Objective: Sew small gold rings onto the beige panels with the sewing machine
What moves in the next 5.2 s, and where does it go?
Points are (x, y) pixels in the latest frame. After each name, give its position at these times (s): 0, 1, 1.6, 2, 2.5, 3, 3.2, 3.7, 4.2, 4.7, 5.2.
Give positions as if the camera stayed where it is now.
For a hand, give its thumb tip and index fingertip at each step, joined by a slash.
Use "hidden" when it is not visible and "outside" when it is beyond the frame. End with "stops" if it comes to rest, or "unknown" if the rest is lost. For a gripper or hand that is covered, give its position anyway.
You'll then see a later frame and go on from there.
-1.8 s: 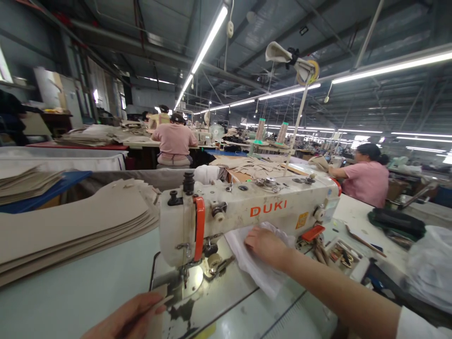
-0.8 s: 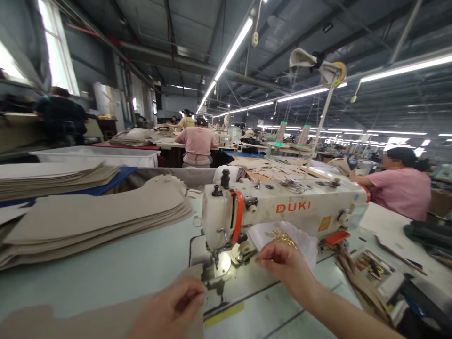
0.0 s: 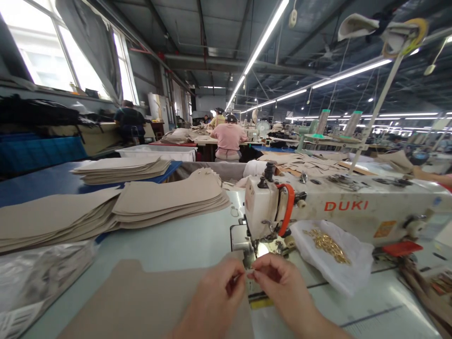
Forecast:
small gold ring: (251, 273) (250, 267) (243, 283) (245, 281) (248, 274) (247, 273) (247, 273) (242, 275) (239, 276) hidden hidden
left hand: (240, 277)/(243, 287) (248, 259)/(244, 264) (238, 292)/(242, 288) (239, 287)/(238, 283) (248, 281)/(242, 276) (243, 276)/(239, 276) (243, 276)/(239, 278) (230, 275)/(236, 261) (234, 290)/(240, 273) (245, 274)/(250, 284) (244, 275)/(248, 286)
right hand: (252, 273)/(253, 271) (249, 269)/(253, 270) (246, 293)/(248, 281) (252, 288)/(254, 292) (253, 283)/(255, 288) (252, 277)/(249, 279) (253, 277)/(249, 284) (256, 279)/(254, 284) (250, 277)/(253, 282) (249, 273)/(253, 277) (260, 278)/(254, 282)

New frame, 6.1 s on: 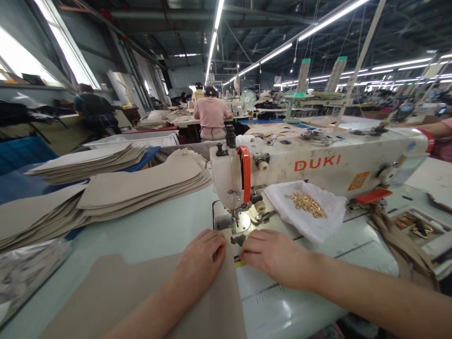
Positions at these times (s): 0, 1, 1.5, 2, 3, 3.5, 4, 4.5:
beige fabric panel: (145, 294) (149, 283) (149, 283) (145, 286) (171, 256) (174, 249) (172, 256) (173, 258)
left hand: (222, 244)/(227, 251) (224, 243)/(228, 252) (225, 241)/(229, 250) (225, 244)/(230, 252) (233, 225)/(242, 227) (235, 222)/(240, 223) (234, 225)/(240, 224) (229, 238)/(237, 229)
right hand: (248, 267)/(243, 263) (232, 278)/(233, 278) (232, 279)/(233, 278) (233, 270)/(228, 264) (242, 246)/(241, 242) (242, 240)/(239, 238) (241, 243)/(239, 240) (240, 251)/(241, 249)

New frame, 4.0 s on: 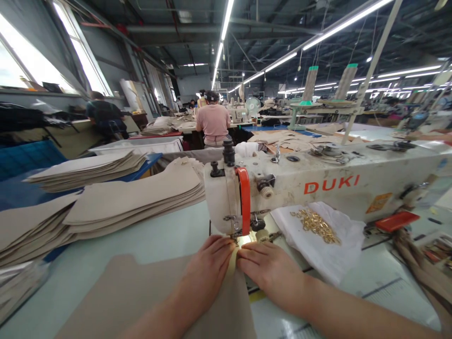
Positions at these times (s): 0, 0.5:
left hand: (232, 252)/(240, 249) (226, 266)/(237, 253)
right hand: (241, 272)/(238, 268) (240, 284)/(240, 281)

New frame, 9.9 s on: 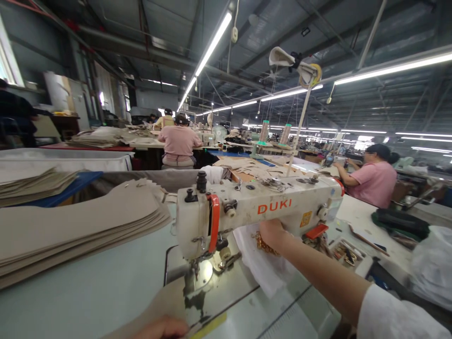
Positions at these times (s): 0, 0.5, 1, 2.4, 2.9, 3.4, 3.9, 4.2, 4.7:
small gold ring: hidden hidden hidden (189, 327) (174, 320) outside (174, 327) (174, 328) (171, 326)
small beige fabric tab: hidden hidden hidden (187, 333) (166, 326) outside (175, 325) (177, 327) (173, 325)

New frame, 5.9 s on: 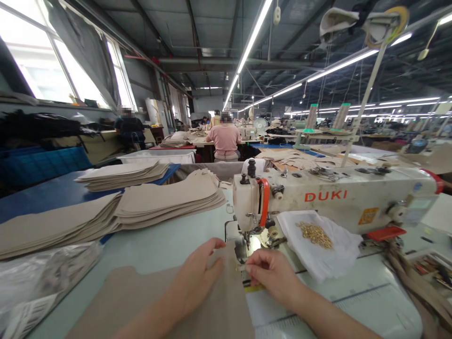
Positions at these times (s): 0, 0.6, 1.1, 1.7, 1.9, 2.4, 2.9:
beige fabric panel: (155, 301) (155, 301) (155, 301) (166, 298) stops
small gold ring: (238, 269) (235, 260) hidden hidden hidden hidden hidden
small beige fabric tab: (242, 268) (239, 259) (242, 260) hidden hidden hidden hidden
left hand: (222, 261)/(227, 253) (230, 272)/(237, 263) (238, 261)/(241, 271) stops
right hand: (246, 271)/(248, 274) (240, 265)/(244, 266) (242, 263)/(244, 266) (262, 317)/(256, 313) (247, 296)/(251, 296) (245, 286)/(242, 283) (244, 289)/(241, 287)

